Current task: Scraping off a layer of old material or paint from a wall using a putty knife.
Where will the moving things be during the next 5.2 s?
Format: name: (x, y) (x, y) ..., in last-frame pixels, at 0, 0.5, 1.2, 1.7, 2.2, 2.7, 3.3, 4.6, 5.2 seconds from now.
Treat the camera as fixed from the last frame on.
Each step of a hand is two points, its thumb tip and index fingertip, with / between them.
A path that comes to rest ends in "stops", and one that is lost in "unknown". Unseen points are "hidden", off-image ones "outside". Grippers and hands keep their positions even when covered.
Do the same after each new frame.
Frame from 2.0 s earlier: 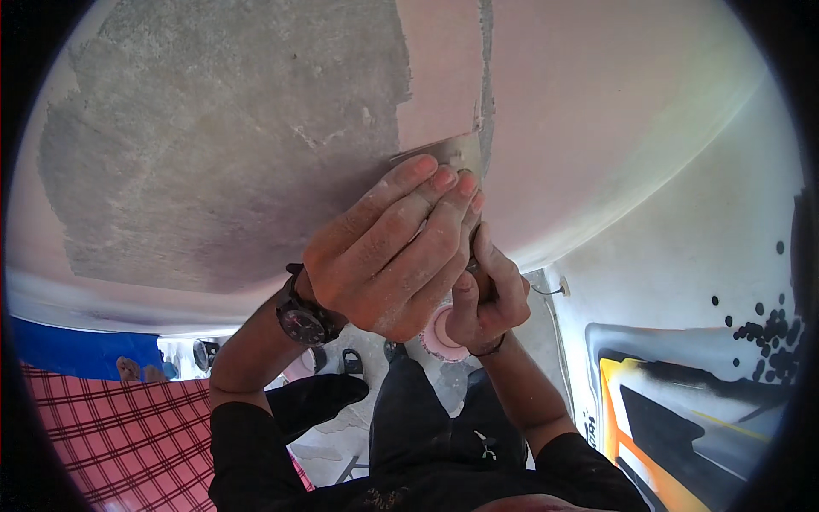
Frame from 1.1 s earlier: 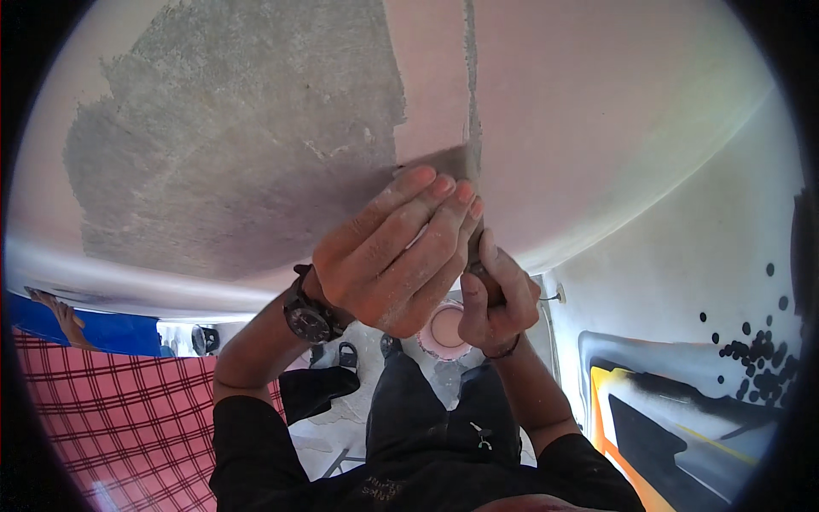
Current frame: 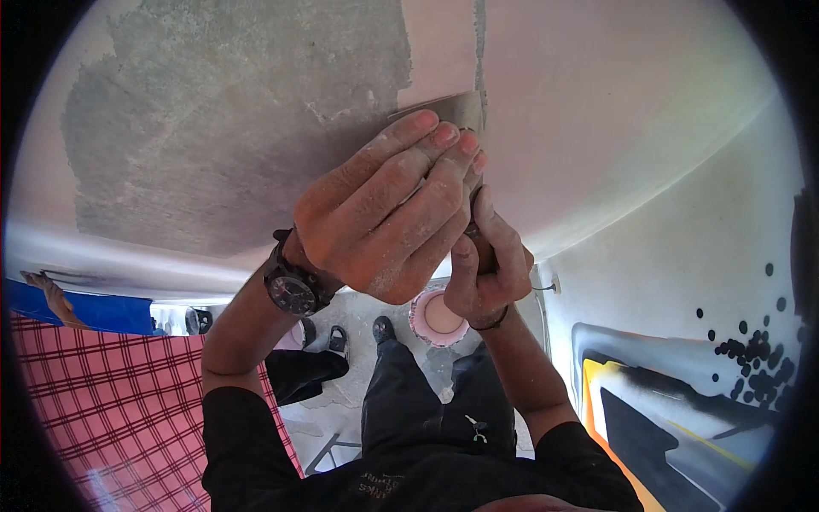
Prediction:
putty knife with wooden handle: (466, 175) (469, 167) (474, 155) (463, 127) (461, 86) (423, 50) (408, 40) (422, 40) (429, 100)
left hand: (456, 180)/(477, 158) (456, 171)/(479, 142) (459, 162)/(484, 127) (449, 137)/(475, 102) (438, 90)/(472, 38) (385, 71)/(433, 5) (352, 54)/outside (373, 41)/outside (411, 86)/(423, 62)
right hand: (459, 228)/(478, 189) (461, 222)/(485, 176) (463, 215)/(488, 166) (454, 196)/(480, 145) (453, 175)/(488, 105) (422, 156)/(453, 76) (402, 146)/(426, 75) (413, 144)/(443, 64) (435, 179)/(456, 124)

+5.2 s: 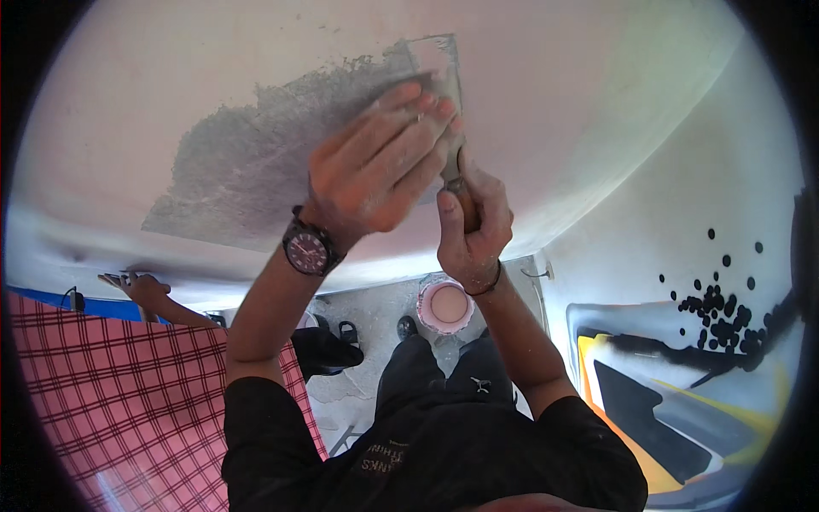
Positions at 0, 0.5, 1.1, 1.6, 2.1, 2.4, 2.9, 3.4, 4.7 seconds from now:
putty knife with wooden handle: (448, 147) (440, 213) (451, 200) (452, 196) (459, 196) (460, 197) (469, 183) (467, 185) (454, 196)
left hand: (440, 142)/(447, 131) (444, 207)/(449, 198) (443, 197)/(456, 189) (443, 192)/(458, 183) (453, 190)/(462, 180) (456, 190)/(469, 180) (462, 175)/(467, 167) (458, 176)/(473, 163) (440, 187)/(457, 172)
right hand: (451, 189)/(462, 158) (433, 242)/(441, 256) (438, 225)/(448, 236) (437, 221)/(447, 230) (445, 224)/(455, 234) (451, 226)/(461, 236) (457, 222)/(468, 232) (454, 217)/(463, 226) (436, 221)/(442, 230)

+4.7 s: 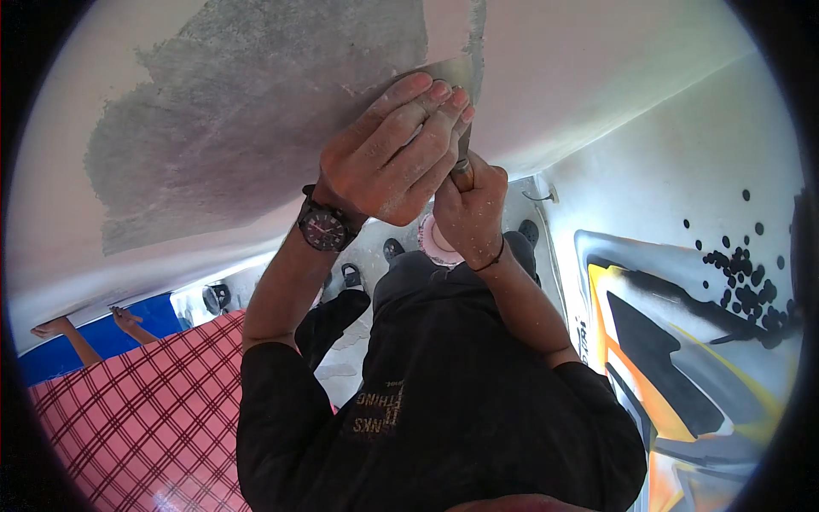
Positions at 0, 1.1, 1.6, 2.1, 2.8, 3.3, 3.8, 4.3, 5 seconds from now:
putty knife with wooden handle: (459, 134) (472, 130) (477, 124) (478, 127) (468, 121) (466, 132) (482, 129) (497, 131) (520, 104)
left hand: (443, 128)/(464, 107) (458, 127)/(479, 104) (467, 120)/(485, 97) (467, 119)/(487, 96) (448, 104)/(458, 91) (458, 121)/(472, 100) (470, 114)/(487, 96) (488, 116)/(498, 95) (517, 97)/(524, 77)
right hand: (438, 165)/(446, 174) (450, 171)/(459, 181) (454, 164)/(463, 177) (465, 165)/(475, 180) (474, 185)/(488, 168) (460, 181)/(461, 161) (471, 169)/(477, 146) (489, 176)/(492, 154) (505, 160)/(503, 139)

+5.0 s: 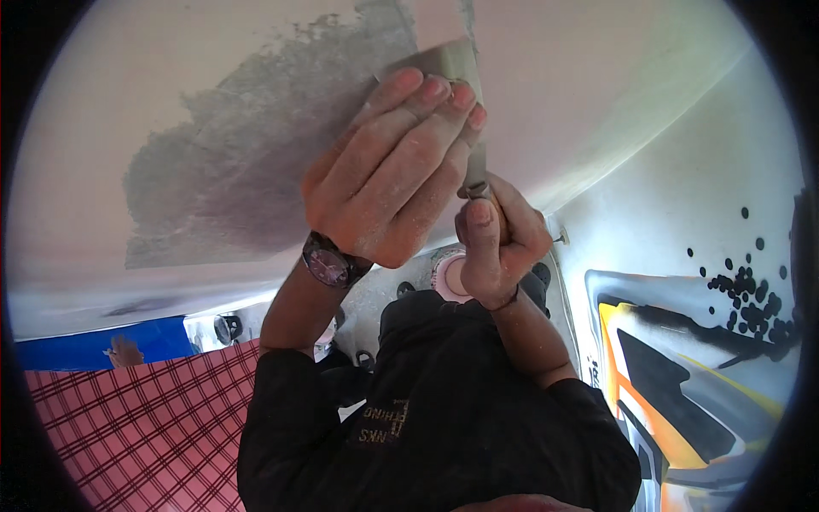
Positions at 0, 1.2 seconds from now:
putty knife with wooden handle: (472, 148) (423, 165)
left hand: (457, 143)/(462, 121) (397, 148)/(397, 127)
right hand: (469, 207)/(468, 185) (433, 216)/(436, 190)

